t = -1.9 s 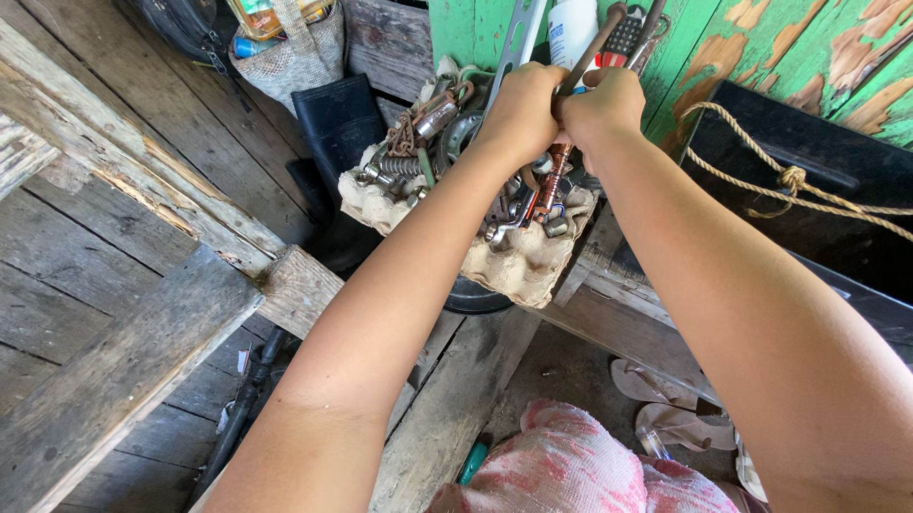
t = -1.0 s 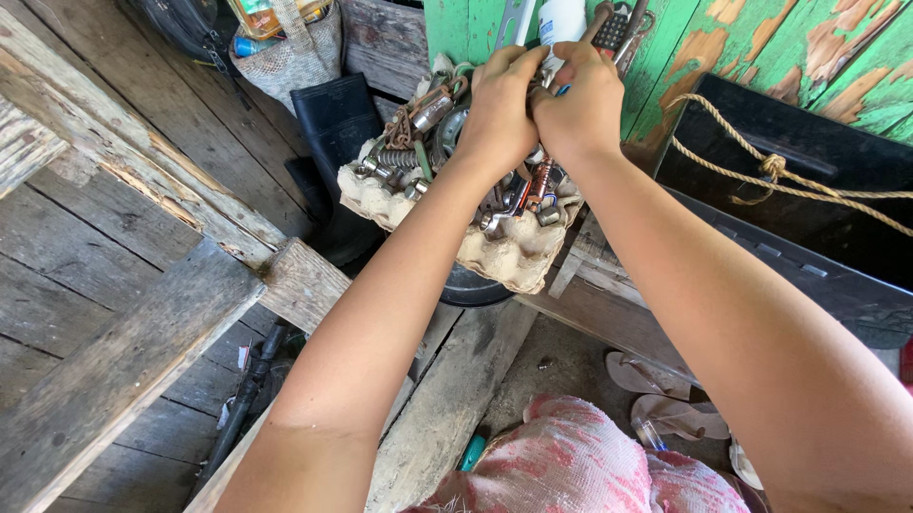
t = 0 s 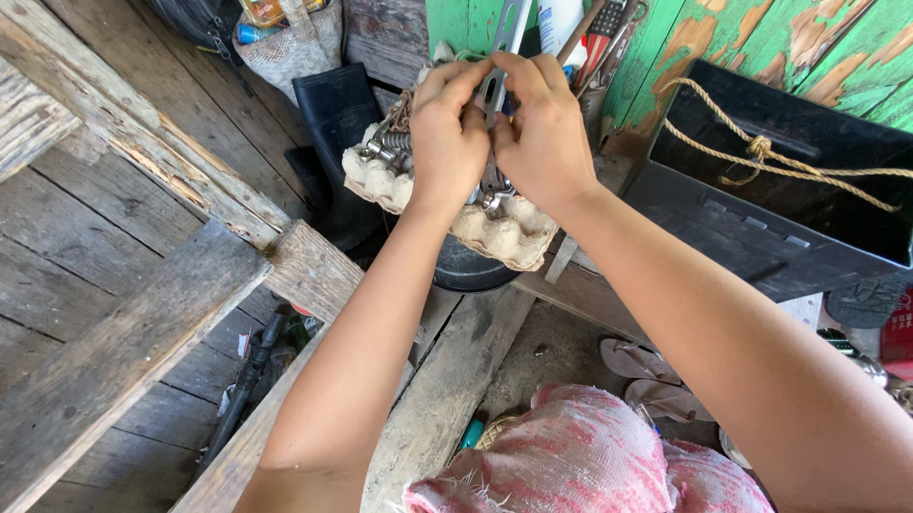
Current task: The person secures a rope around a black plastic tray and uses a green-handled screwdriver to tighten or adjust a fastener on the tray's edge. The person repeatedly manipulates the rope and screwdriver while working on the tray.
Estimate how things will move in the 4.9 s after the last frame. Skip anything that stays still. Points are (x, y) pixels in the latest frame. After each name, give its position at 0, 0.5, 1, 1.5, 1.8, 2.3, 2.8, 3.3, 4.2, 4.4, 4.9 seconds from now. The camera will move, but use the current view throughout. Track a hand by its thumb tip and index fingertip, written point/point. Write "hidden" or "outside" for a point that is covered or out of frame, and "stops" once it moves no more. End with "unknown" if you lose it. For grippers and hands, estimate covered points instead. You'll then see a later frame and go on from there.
green-handled screwdriver: (471, 436) (471, 436) (471, 436) (471, 436) (471, 436) (471, 436) hidden hidden hidden hidden (564, 312)
left hand: (469, 108)/(489, 60) (438, 170)/(431, 124) (392, 239)/(388, 220) (409, 276)/(409, 262) (454, 324)/(452, 309) (482, 360)/(488, 341) unknown
right hand: (506, 121)/(496, 56) (448, 175)/(431, 120) (399, 254)/(374, 202) (426, 297)/(400, 252) (469, 341)/(446, 300) (497, 364)/(486, 311) (503, 370)/(486, 329) (492, 361)/(482, 328) (527, 337)/(526, 316) (531, 344)/(529, 319) (567, 336)/(573, 323)

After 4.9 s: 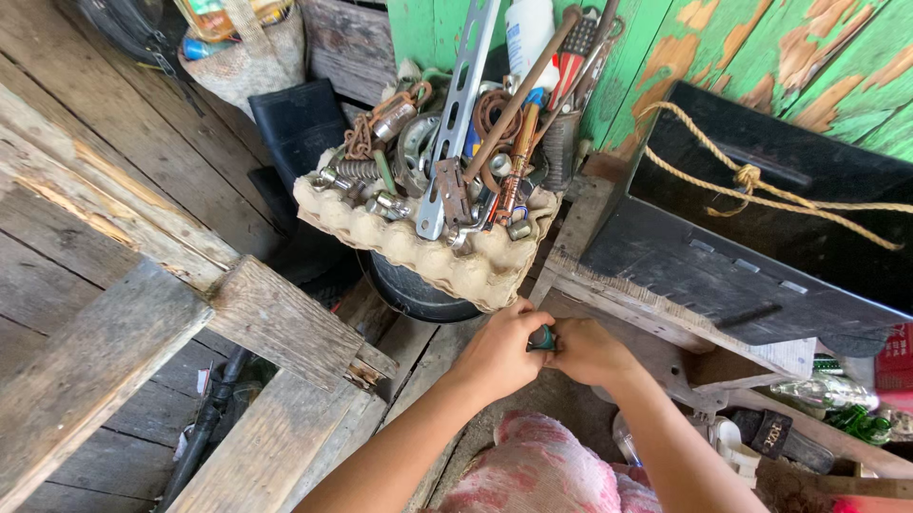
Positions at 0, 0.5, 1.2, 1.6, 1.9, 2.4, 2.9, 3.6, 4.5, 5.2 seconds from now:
green-handled screwdriver: (542, 339) (571, 278) outside outside outside outside outside (867, 108) (715, 94) (689, 99)
black plastic bin: (752, 221) (752, 221) (752, 221) (752, 221) (727, 222) (713, 223) (727, 207) (746, 209) (776, 212) (756, 214)
knotted tan rope: (746, 178) (746, 178) (746, 178) (746, 178) (746, 178) (760, 143) (759, 129) (728, 196) (797, 231) (801, 221)
left hand: (547, 358)/(548, 323) (590, 297)/(592, 244) (630, 121)/(665, 45) (683, 130)/(707, 67) (660, 179)/(662, 174) (645, 161)/(704, 106) (630, 174)/(684, 102) (630, 195)/(647, 189) (649, 200)/(655, 190) (643, 177)/(656, 169)
right hand: (546, 363)/(553, 348) (571, 317)/(573, 299) (687, 61)/(701, 25) outside (862, 49)/outside outside outside (807, 123)/(874, 97) (681, 118)/(713, 112) (660, 124)/(684, 114)

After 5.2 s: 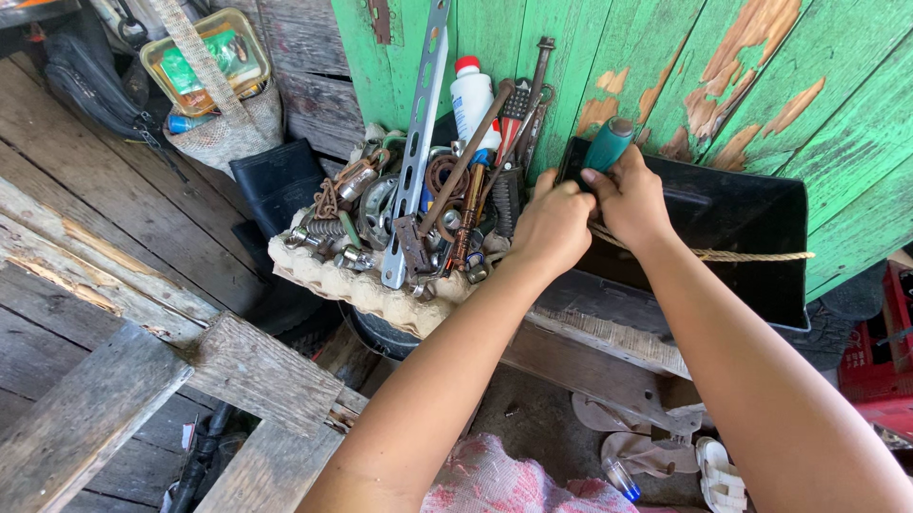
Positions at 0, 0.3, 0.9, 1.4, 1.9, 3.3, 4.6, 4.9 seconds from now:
left hand: (577, 219)/(589, 211) (568, 179)/(573, 157) (598, 154)/(599, 121) (584, 152)/(583, 120) (577, 164)/(584, 111) (579, 150)/(586, 106) (594, 152)/(619, 98) (582, 144)/(599, 96)
right hand: (588, 171)/(608, 161) (592, 168)/(608, 161) (584, 193)/(613, 118) (579, 198)/(597, 124) (583, 194)/(601, 130) (585, 189)/(602, 120) (608, 160)/(621, 112) (620, 164)/(625, 108)

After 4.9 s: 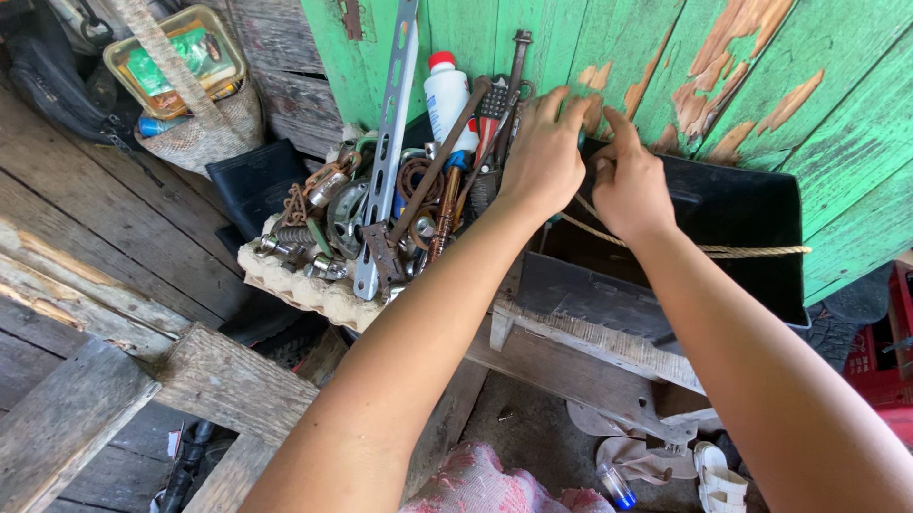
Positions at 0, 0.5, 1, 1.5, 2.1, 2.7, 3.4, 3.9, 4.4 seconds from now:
green-handled screwdriver: hidden (524, 195) (524, 195) (524, 195) (524, 195) (524, 195) (524, 195) (544, 177) (560, 164)
long rusty bolt: (438, 160) (451, 144) (464, 128) (462, 134) (464, 115) (492, 132) (564, 137) (606, 131) (664, 122)
left hand: (568, 146)/(584, 95) (477, 114)/(490, 90) (450, 173)/(441, 141) (452, 170)/(450, 144) (458, 146)/(459, 99) (484, 130)/(472, 69) (563, 136)/(532, 75) (592, 143)/(588, 61) (559, 207)/(570, 178)
right hand: (608, 166)/(612, 108) (562, 138)/(561, 90) (474, 178)/(469, 153) (463, 184)/(458, 157) (458, 165)/(450, 141) (497, 134)/(486, 117) (578, 137)/(560, 121) (599, 118)/(594, 122) (656, 112)/(652, 118)

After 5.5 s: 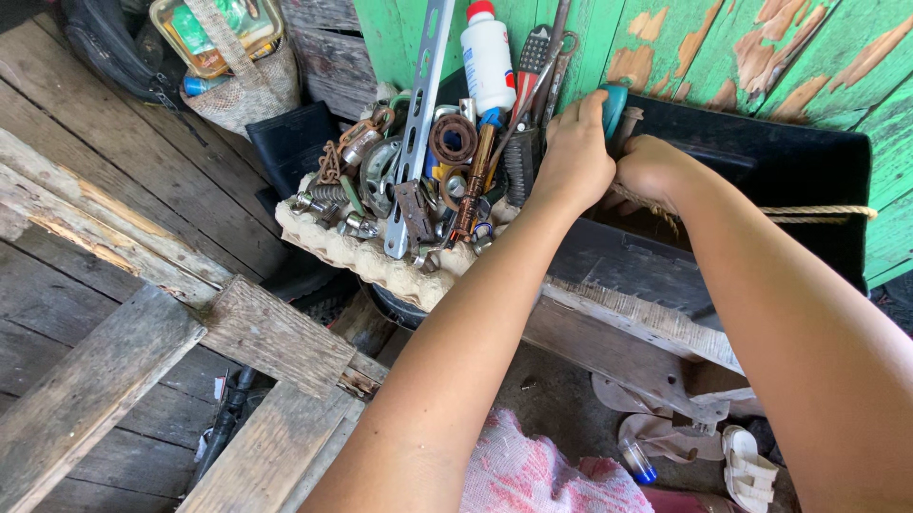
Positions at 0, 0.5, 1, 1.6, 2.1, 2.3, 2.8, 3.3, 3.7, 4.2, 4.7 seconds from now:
left hand: (594, 154)/(599, 94) (593, 155)/(593, 89) (592, 150)/(592, 89) (584, 152)/(598, 82) (599, 150)/(591, 69) (594, 153)/(615, 71) (587, 154)/(608, 74) (590, 145)/(585, 78) (591, 146)/(617, 72) stops
right hand: (604, 169)/(595, 175) (612, 154)/(614, 151) (614, 151)/(611, 147) (643, 130)/(641, 118) (646, 137)/(643, 124) (636, 140)/(634, 127) (618, 156)/(612, 150) (624, 129)/(643, 124) (607, 141)/(615, 128) (604, 149)/(600, 131) (616, 152)/(603, 144)

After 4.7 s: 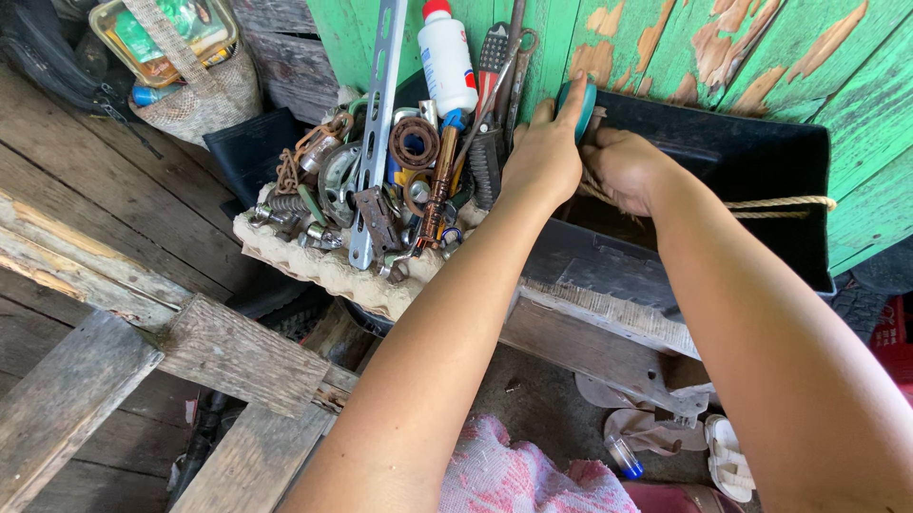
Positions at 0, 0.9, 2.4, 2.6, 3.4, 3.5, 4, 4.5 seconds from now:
green-handled screwdriver: (583, 110) (579, 107) (579, 107) (581, 105) (579, 117) (578, 123) stops
long rusty bolt: (592, 125) (588, 125) (585, 126) (588, 126) (571, 180) stops
left hand: (556, 153)/(579, 70) (546, 156)/(566, 71) (551, 153)/(566, 67) (559, 151)/(564, 69) (544, 153)/(567, 76) (542, 163)/(569, 84) (540, 165)/(557, 81) (552, 169)/(542, 85)
right hand: (582, 150)/(569, 142) (599, 147)/(581, 123) (589, 154)/(583, 125) (581, 155)/(576, 129) (583, 167)/(569, 147) (585, 164)/(576, 143) (613, 138)/(607, 124) (609, 119)/(595, 109)

